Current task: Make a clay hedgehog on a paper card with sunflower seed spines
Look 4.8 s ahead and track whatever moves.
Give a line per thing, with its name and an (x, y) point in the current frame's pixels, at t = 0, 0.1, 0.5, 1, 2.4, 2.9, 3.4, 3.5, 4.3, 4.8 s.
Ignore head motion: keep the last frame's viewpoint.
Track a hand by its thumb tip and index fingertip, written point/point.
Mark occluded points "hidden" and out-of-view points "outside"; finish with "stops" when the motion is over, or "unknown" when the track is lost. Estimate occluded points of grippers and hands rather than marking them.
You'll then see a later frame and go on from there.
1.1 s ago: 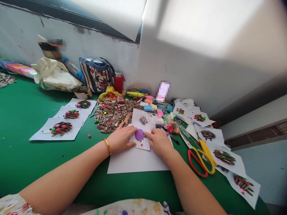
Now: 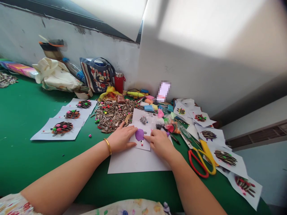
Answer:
pink clay sculpting tool: hidden hidden (154, 138) hidden (148, 135) (145, 133) (144, 134) stops
left hand: (135, 144)/(140, 130) (135, 144)/(140, 130) (136, 145)/(139, 130) (136, 149)/(140, 131) (141, 145)/(142, 131) (139, 148)/(140, 129) (138, 151)/(140, 129) stops
right hand: (151, 141)/(143, 137) (151, 141)/(143, 138) (153, 135)/(153, 132) (158, 134)/(157, 133) (150, 135)/(149, 135) (149, 134)/(146, 134) (148, 134)/(146, 135) (149, 134)/(147, 135) (149, 137)/(147, 138) (148, 136)/(146, 138)

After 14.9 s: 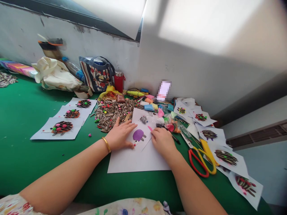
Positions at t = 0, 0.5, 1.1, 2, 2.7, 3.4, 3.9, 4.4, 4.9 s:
pink clay sculpting tool: (151, 129) hidden hidden (151, 137) (150, 140) (149, 143) (147, 147) stops
handful of sunflower seeds: hidden hidden hidden hidden (108, 108) (134, 133) (131, 130) (121, 127) (125, 131)
left hand: (135, 147)/(138, 126) (131, 135)/(133, 124) (142, 148)/(141, 129) (124, 115)/(123, 115) (104, 96)/(108, 100) (136, 124)/(137, 127) (132, 121)/(131, 121) (124, 120)/(123, 120) (129, 123)/(129, 123)
right hand: (153, 135)/(151, 133) (151, 138)/(149, 137) (153, 138)/(149, 133) (154, 138)/(148, 134) (153, 139)/(149, 139) (136, 143)/(132, 142) (148, 129)/(142, 126) (148, 136)/(144, 131) (149, 132)/(145, 130)

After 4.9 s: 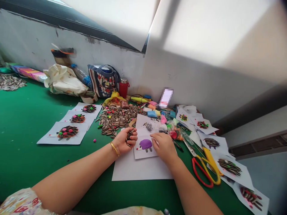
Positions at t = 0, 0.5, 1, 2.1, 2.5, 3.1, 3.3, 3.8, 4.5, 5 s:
handful of sunflower seeds: (130, 137) (136, 145) (136, 144) (131, 136) (130, 136) (130, 136) (130, 136) (131, 135) (131, 135) (136, 146)
single sunflower seed: hidden hidden hidden (150, 139) (142, 147) (141, 147) (141, 147) (143, 146) stops
left hand: (134, 129)/(134, 130) (143, 139)/(142, 142) (143, 135)/(141, 140) (135, 126)/(136, 129) (135, 126)/(135, 129) (135, 126)/(136, 129) (135, 126)/(136, 129) (135, 126)/(135, 129) (135, 130)/(138, 129) (144, 141)/(143, 143)
right hand: (154, 139)/(150, 137) (143, 142)/(140, 143) (144, 137)/(143, 138) (153, 140)/(149, 138) (146, 145)/(144, 146) (145, 145)/(142, 146) (145, 146)/(143, 147) (153, 142)/(147, 136) (152, 147)/(151, 135) (146, 141)/(143, 139)

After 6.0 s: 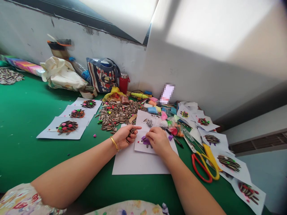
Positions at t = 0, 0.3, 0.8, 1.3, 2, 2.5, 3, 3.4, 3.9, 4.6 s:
handful of sunflower seeds: (131, 133) (131, 133) (131, 133) (135, 137) (137, 141) (138, 140) (136, 138) (134, 136) hidden hidden
left hand: (137, 128)/(140, 128) (138, 128)/(140, 127) (138, 128)/(141, 128) (141, 129)/(143, 133) (147, 133)/(144, 138) (146, 131)/(143, 138) (143, 129)/(140, 135) (141, 129)/(141, 132) (140, 140)/(143, 139) (139, 142)/(142, 142)
right hand: (148, 136)/(146, 137) (148, 136)/(146, 138) (148, 136)/(146, 138) (148, 134)/(144, 132) (148, 134)/(147, 135) (149, 134)/(148, 135) (150, 133)/(148, 134) (148, 134)/(146, 134) stops

